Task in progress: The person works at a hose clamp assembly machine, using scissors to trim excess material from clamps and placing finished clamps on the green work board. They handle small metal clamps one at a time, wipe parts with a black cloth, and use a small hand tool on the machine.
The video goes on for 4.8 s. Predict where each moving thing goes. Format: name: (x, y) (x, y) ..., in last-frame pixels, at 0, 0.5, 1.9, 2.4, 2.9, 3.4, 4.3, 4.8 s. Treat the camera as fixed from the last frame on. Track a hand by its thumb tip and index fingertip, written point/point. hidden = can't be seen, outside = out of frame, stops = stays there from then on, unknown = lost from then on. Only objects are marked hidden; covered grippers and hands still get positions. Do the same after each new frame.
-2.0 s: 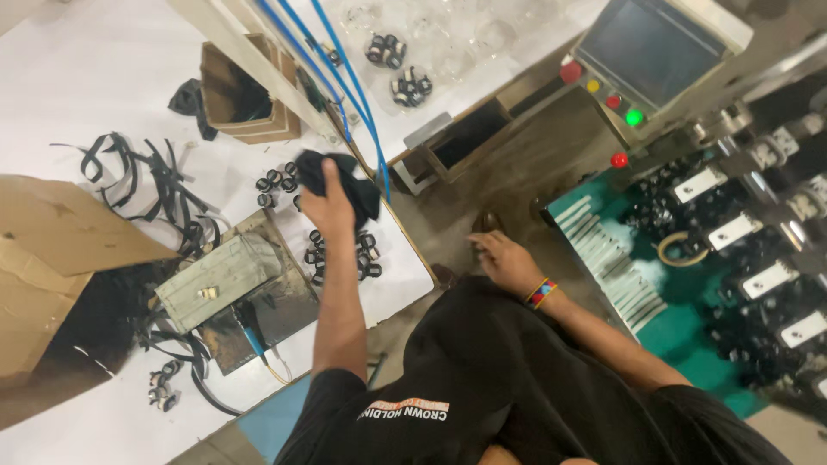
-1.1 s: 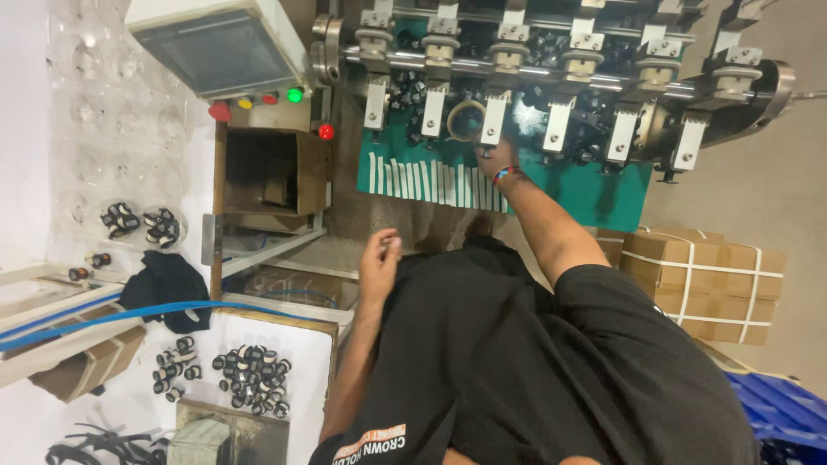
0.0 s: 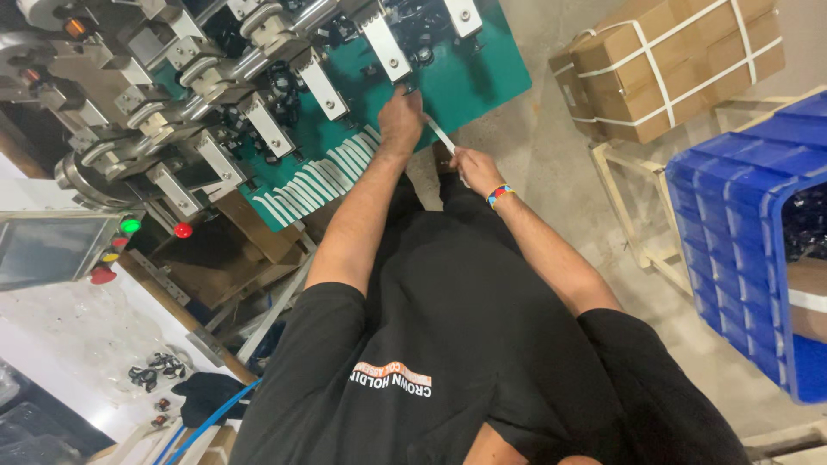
roll of masking tape: (459, 160) (455, 162) (440, 160) (431, 179) (430, 157) (428, 176) (419, 175) (477, 183)
white tape strip: hidden hidden hidden (417, 169) (404, 132) stops
left hand: (431, 107)/(420, 98) (424, 107)/(407, 82) (415, 109)/(404, 105) (432, 172)/(417, 164) (405, 126)/(387, 104) (395, 110)/(391, 114) (396, 130)/(382, 125) (398, 137)/(390, 126)
right hand: (448, 139)/(442, 160) (438, 153)/(451, 158) (425, 142)/(424, 165) (403, 176)/(408, 172) (406, 149)/(419, 158) (413, 159)/(409, 177) (408, 159)/(405, 177) (403, 148)/(412, 152)

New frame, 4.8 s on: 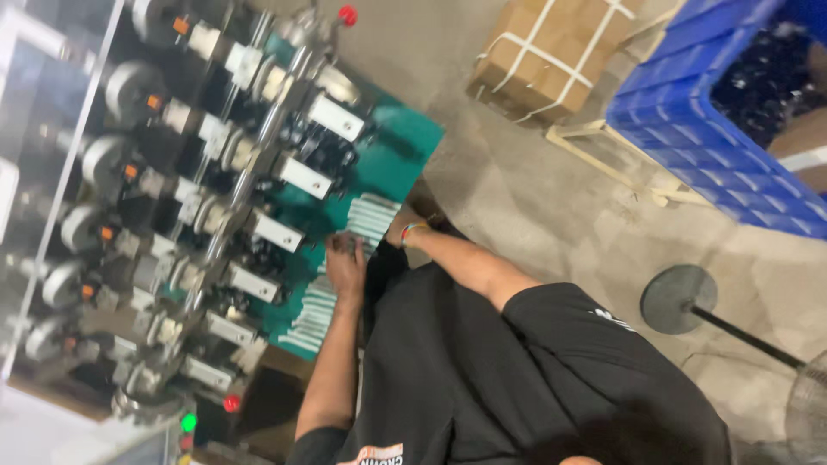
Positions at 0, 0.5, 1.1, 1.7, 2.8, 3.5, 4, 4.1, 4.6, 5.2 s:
roll of masking tape: (447, 224) (487, 203) (494, 261) (511, 257) (322, 180) (257, 267) stops
rotating fixture shaft with red-knob handle: (239, 207) (239, 207) (239, 207) (239, 207) (239, 207) (239, 207) (262, 204) (267, 201) (243, 212) (197, 240)
short lever with red knob: (233, 403) (233, 403) (233, 403) (233, 403) (233, 403) (233, 403) (213, 388) (216, 385) (224, 384) (230, 387)
left hand: (362, 228)/(351, 223) (403, 271)/(398, 266) (402, 272)/(398, 268) (382, 294)/(380, 290) (351, 304)/(352, 301) (247, 390)/(257, 378) (196, 373)/(225, 359) (201, 374)/(229, 362) (189, 392)/(210, 355) (197, 418)/(212, 364)
right hand: (374, 233)/(384, 231) (480, 204)/(484, 206) (492, 269)/(496, 276) (492, 260)/(501, 259) (322, 212)/(321, 207) (330, 284)/(313, 286) outside (398, 6)/(401, 4) outside (331, 17)/outside

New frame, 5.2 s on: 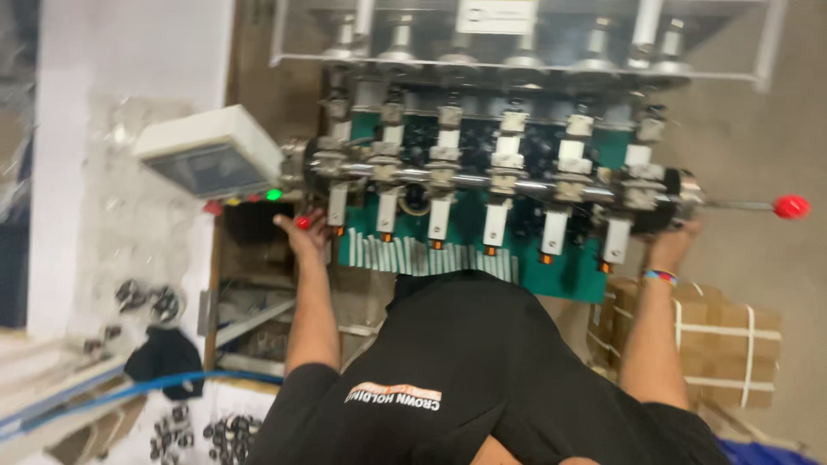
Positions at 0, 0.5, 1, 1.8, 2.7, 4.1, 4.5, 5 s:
black-handled scissors: hidden hidden hidden (458, 245) (436, 241) (433, 261) (437, 274) (465, 296)
left hand: (267, 205)/(310, 192) (406, 288)/(394, 308) (407, 287)/(406, 289) (394, 312)/(382, 310) (371, 330)/(366, 337) (367, 285)/(371, 290) (360, 282)/(370, 285) (365, 289)/(367, 288)
right hand: (675, 198)/(698, 188) (564, 204)/(567, 198) (566, 188)/(561, 172) (462, 259)/(448, 240) (441, 254)/(432, 233) (433, 273)/(440, 261) (430, 286)/(448, 276) (457, 310)/(473, 300)

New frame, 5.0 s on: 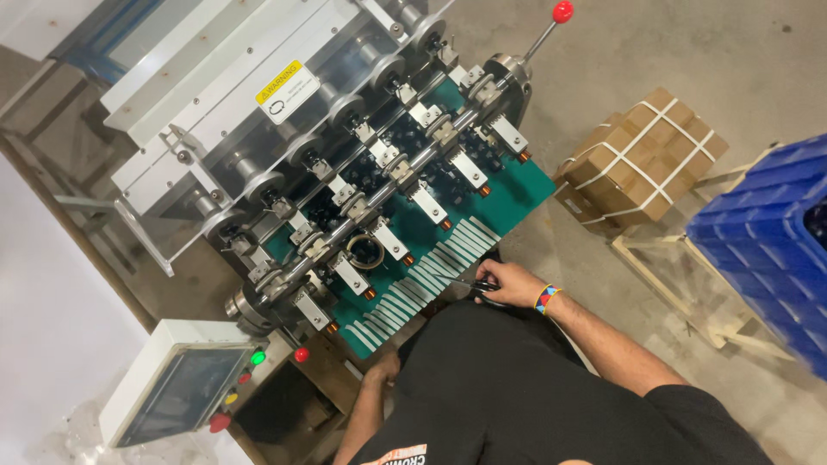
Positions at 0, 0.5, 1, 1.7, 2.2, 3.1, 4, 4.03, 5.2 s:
black-handled scissors: (474, 284) (546, 104) (508, 56) (540, 32) (477, 97) (460, 105) (429, 142) (433, 139) (409, 155)
left hand: (405, 365)/(405, 362) (443, 288)/(446, 292) (450, 99)/(444, 102) (469, 68)/(462, 81) (402, 109)/(396, 124) (366, 132)/(363, 148) (375, 152)/(374, 161) (378, 149)/(376, 158) (355, 163)/(353, 172)
right hand: (480, 299)/(483, 280) (571, 110)/(551, 89) (526, 57)/(512, 48) (558, 32)/(539, 18) (492, 96)/(472, 85) (480, 107)/(456, 87) (449, 135)/(426, 123) (453, 132)/(430, 119) (427, 148)/(406, 134)

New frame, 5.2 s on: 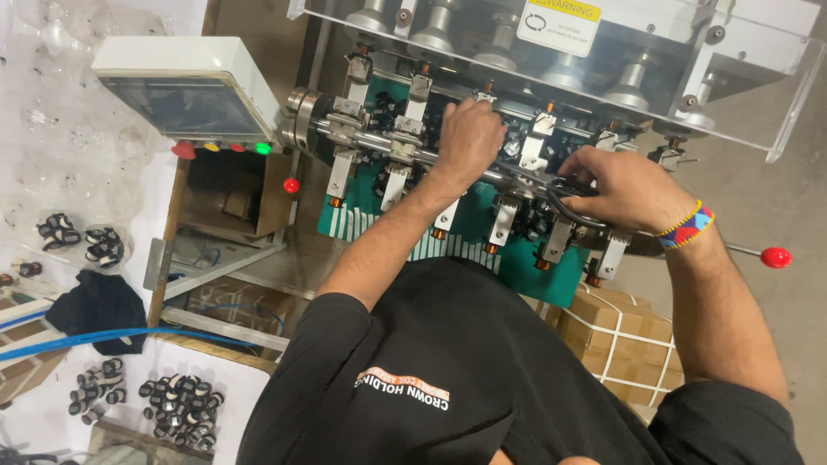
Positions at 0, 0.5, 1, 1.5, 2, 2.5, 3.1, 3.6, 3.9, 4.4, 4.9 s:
black-handled scissors: (549, 189) (465, 156) (486, 170) (408, 138) (400, 148) (490, 287) hidden hidden hidden hidden hidden
copper coil on black bobbin: (594, 280) (594, 280) (594, 280) (594, 280) (594, 280) (594, 280) (594, 280) (594, 280) (594, 280) (588, 274) (483, 307)
left hand: (507, 132)/(496, 135) (416, 92)/(403, 95) (446, 119)/(437, 123) (352, 70)/(341, 74) (371, 95)/(364, 101) (390, 109)/(377, 104) (516, 235)/(520, 217) (583, 259)/(590, 258) (554, 275)/(550, 285) (534, 292)/(542, 276) (470, 310)/(486, 293)
right hand: (568, 204)/(569, 173) (476, 180)/(486, 144) (503, 186)/(500, 153) (415, 156)/(425, 123) (409, 169)/(419, 138) (488, 293)/(492, 285) (559, 216)/(571, 204) (544, 312)/(544, 304) (576, 299)/(577, 286) (583, 262)/(565, 267) (496, 291)/(491, 319)

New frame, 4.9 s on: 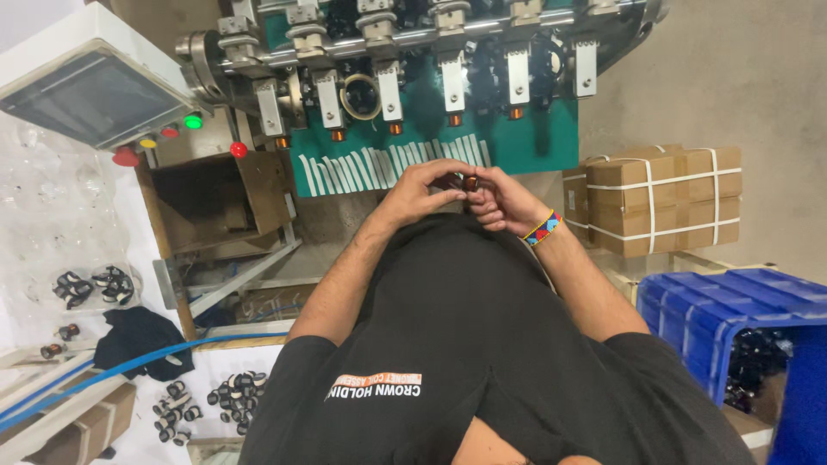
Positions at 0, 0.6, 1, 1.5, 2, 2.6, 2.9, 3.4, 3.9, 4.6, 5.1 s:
copper coil on black bobbin: (468, 183) (419, 188) (429, 166) (461, 151) (418, 162) (401, 151) (398, 167) (391, 175) (414, 191) (474, 182) (533, 141)
white tape strip: (486, 152) (486, 152) (486, 152) (486, 152) (486, 152) (451, 185) (411, 174) (400, 167) (418, 190) (473, 183) (532, 142)
left hand: (459, 196)/(469, 172) (411, 197)/(422, 175) (427, 176)/(431, 150) (453, 163)/(452, 146) (414, 175)/(409, 160) (398, 159)/(396, 143) (411, 179)/(404, 148) (397, 186)/(395, 162) (407, 194)/(420, 183) (461, 191)/(466, 152) (514, 119)/(535, 80)
right hand: (479, 167)/(487, 198) (434, 200)/(432, 207) (433, 190)/(431, 201) (461, 184)/(451, 188) (488, 146)/(489, 130) (452, 171)/(450, 161) (418, 172)/(412, 159) (416, 189)/(423, 165) (434, 192)/(432, 188) (479, 196)/(477, 171) (521, 149)/(527, 131)

